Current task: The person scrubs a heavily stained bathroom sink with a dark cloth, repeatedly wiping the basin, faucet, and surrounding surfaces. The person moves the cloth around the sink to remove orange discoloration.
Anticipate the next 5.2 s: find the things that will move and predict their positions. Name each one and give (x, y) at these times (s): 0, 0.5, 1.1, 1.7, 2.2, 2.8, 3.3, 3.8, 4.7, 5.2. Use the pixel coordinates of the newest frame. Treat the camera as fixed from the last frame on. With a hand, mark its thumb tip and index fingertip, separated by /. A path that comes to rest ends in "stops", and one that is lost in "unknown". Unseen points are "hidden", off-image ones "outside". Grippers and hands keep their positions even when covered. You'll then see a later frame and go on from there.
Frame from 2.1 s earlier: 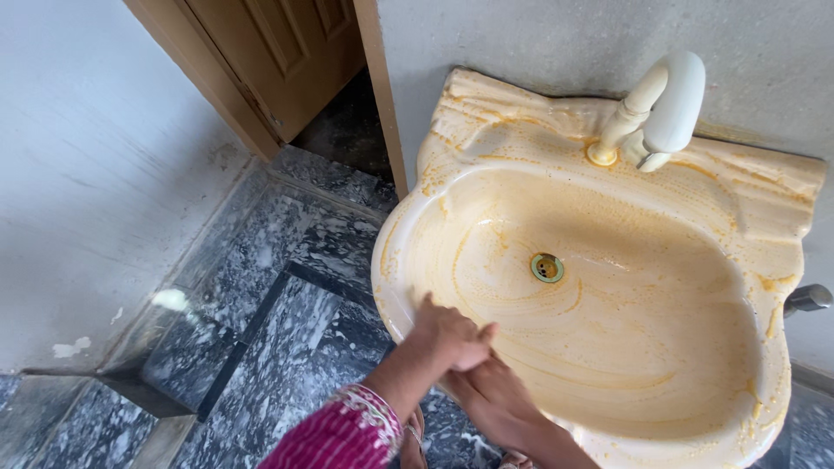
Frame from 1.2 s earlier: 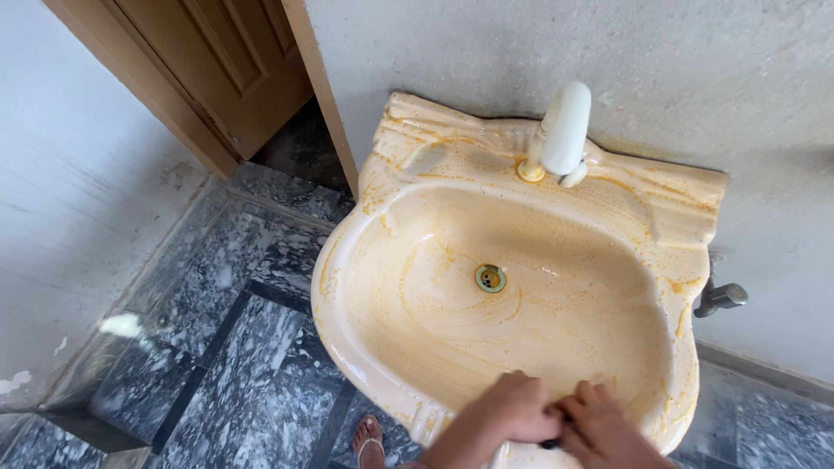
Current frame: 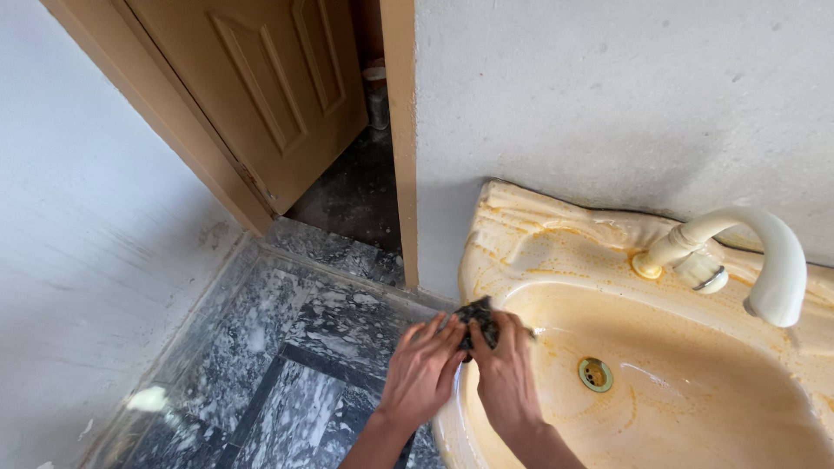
dark scrubbing cloth: (476, 323) (514, 265) (536, 267) (583, 248) (589, 267) (603, 292) (762, 311) (693, 279) (714, 283) (817, 391)
left hand: (457, 349)/(456, 327) (500, 306)/(498, 267) (508, 289)/(506, 266) (554, 278)/(554, 250) (548, 291)/(558, 265) (573, 319)/(591, 300) (713, 348)/(712, 310) (715, 324)/(684, 290) (744, 324)/(733, 319) outside/(821, 421)
right hand: (492, 360)/(474, 318) (520, 290)/(504, 250) (526, 287)/(522, 251) (564, 284)/(566, 236) (585, 306)/(566, 275) (641, 334)/(616, 303) (796, 348)/(755, 317) (722, 316)/(687, 292) (747, 309)/(716, 299) outside/(832, 421)

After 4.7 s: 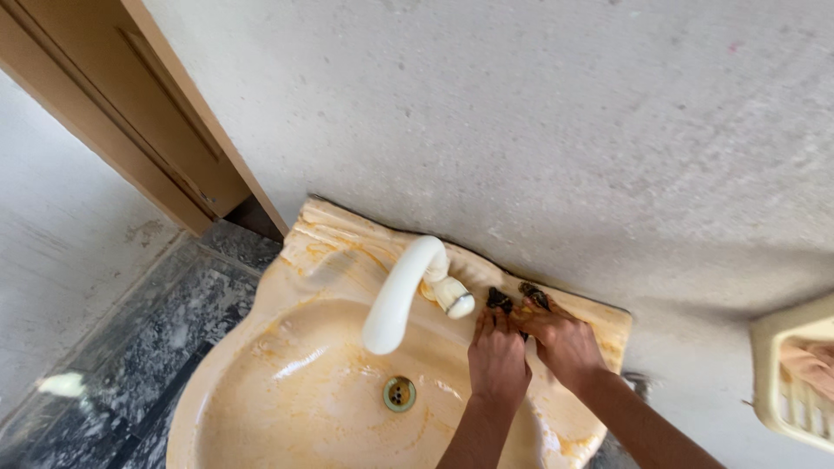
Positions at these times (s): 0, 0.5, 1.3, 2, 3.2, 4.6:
dark scrubbing cloth: (515, 302) (592, 420) outside outside outside outside
left hand: (521, 344)/(517, 339) outside/(588, 450) outside outside outside outside
right hand: (547, 332)/(521, 319) (619, 451)/(595, 451) outside outside outside outside

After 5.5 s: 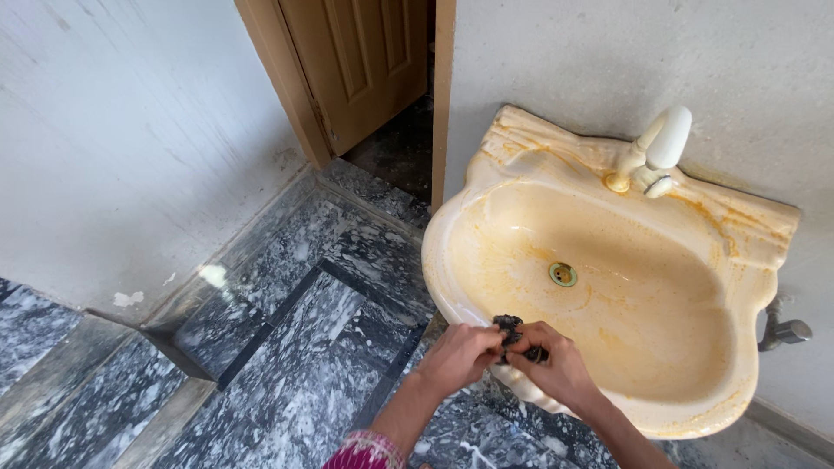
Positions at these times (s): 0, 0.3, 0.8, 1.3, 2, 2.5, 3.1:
dark scrubbing cloth: (515, 336) (484, 318) (492, 332) (469, 297) (466, 220) (466, 213) (482, 169)
left hand: (491, 351)/(497, 349) (470, 325)/(476, 324) (480, 344)/(484, 340) (448, 307)/(452, 305) (445, 205)/(461, 199) (437, 225)/(457, 207) (451, 211)/(463, 173)
right hand: (509, 355)/(514, 351) (488, 336)/(488, 298) (496, 343)/(492, 317) (463, 307)/(475, 297) (460, 225)/(474, 220) (471, 225)/(475, 218) (483, 180)/(474, 169)

